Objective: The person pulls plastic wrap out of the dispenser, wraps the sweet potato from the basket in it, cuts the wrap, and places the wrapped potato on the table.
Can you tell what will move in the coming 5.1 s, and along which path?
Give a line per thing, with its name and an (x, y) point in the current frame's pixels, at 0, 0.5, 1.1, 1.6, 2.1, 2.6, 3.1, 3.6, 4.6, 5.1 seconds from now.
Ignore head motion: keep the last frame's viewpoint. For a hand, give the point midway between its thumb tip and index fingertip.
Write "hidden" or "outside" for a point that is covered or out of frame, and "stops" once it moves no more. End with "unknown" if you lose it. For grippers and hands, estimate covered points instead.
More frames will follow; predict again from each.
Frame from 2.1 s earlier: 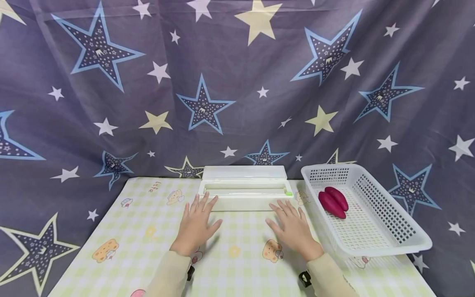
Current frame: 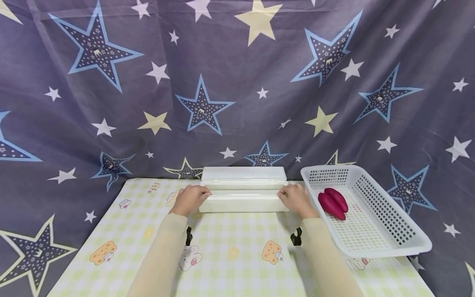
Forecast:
clear plastic wrap sheet: (244, 195) (244, 194) (244, 194) (244, 193) (244, 192) (244, 191) (244, 189) (245, 186) (245, 183) (244, 181)
left hand: (206, 194) (206, 192) (204, 189) (205, 187) (204, 190) (202, 188) (201, 186) (200, 182) (197, 178) (195, 175)
right hand: (272, 193) (272, 192) (273, 190) (273, 188) (273, 190) (274, 187) (277, 188) (279, 183) (282, 178) (285, 175)

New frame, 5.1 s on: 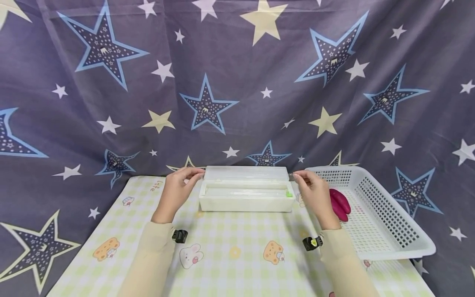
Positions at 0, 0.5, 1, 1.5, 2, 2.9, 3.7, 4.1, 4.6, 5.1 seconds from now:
clear plastic wrap sheet: (247, 181) (247, 178) (248, 176) (248, 174) (249, 170) (249, 167) (249, 173) (251, 178) (250, 185) (250, 200)
left hand: (198, 173) (197, 169) (194, 166) (192, 162) (189, 155) (185, 151) (186, 160) (189, 168) (192, 177) (196, 189)
right hand: (288, 175) (290, 172) (292, 167) (296, 163) (299, 157) (304, 153) (306, 165) (307, 174) (303, 188) (296, 207)

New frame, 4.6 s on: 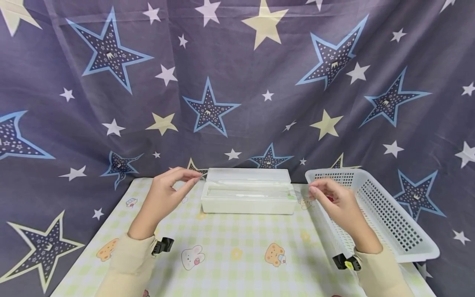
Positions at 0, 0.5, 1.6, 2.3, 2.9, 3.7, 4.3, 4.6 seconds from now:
clear plastic wrap sheet: (252, 186) (251, 201) (250, 230) (249, 238) stops
left hand: (194, 178) (198, 190) (204, 247) (202, 261) (209, 248) (210, 227) (209, 216) (207, 214)
right hand: (303, 189) (297, 208) (288, 252) (286, 271) (281, 256) (278, 238) (282, 220) (288, 208)

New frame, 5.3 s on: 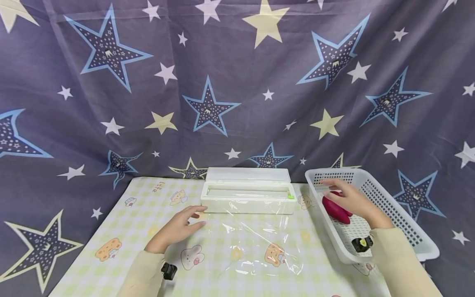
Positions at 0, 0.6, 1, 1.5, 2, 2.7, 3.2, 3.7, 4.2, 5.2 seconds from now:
purple sweet potato: (338, 196) (338, 196) (341, 202) (341, 200) (342, 200) (341, 194) (339, 189) (324, 185) (305, 189) (267, 216)
left hand: (201, 213) (199, 215) (198, 216) (194, 218) (190, 220) (200, 215) (205, 214) (216, 213) (223, 211) (247, 213)
right hand: (316, 188) (332, 193) (340, 198) (340, 202) (341, 201) (341, 195) (338, 190) (321, 185) (305, 189) (267, 214)

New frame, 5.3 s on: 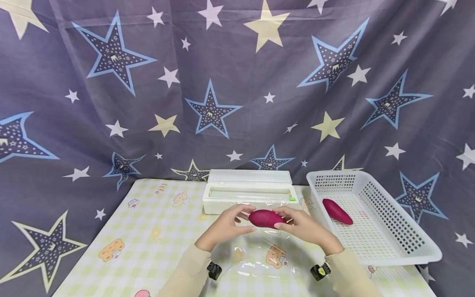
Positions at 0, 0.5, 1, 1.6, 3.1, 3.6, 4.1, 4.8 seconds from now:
purple sweet potato: (266, 219) (262, 226) (259, 240) (257, 251) stops
left hand: (249, 217) (247, 224) (244, 240) (241, 251) (226, 264) (222, 271) (223, 265) (231, 251)
right hand: (267, 217) (263, 227) (261, 242) (259, 251) (275, 269) (279, 273) (279, 270) (272, 255)

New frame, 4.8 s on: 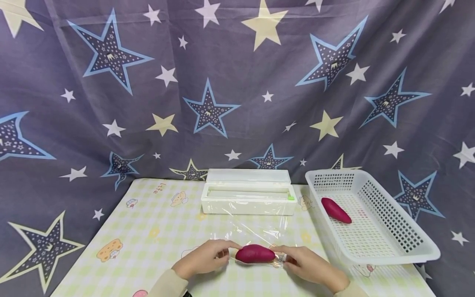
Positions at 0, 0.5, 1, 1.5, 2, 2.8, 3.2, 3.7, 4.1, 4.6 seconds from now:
purple sweet potato: (255, 254) (255, 260) (254, 249) (254, 242) (254, 243) (254, 242) (253, 242) (252, 247) (251, 247) (251, 242)
clear plastic wrap sheet: (252, 235) (252, 235) (251, 230) (250, 226) stops
left hand: (230, 251) (229, 254) (229, 241) (228, 236) (232, 229) (243, 239) (242, 242) (242, 246) (242, 246) (242, 241)
right hand: (271, 255) (272, 257) (270, 246) (269, 239) (269, 239) (271, 233) (258, 239) (253, 247) (252, 246) (250, 240)

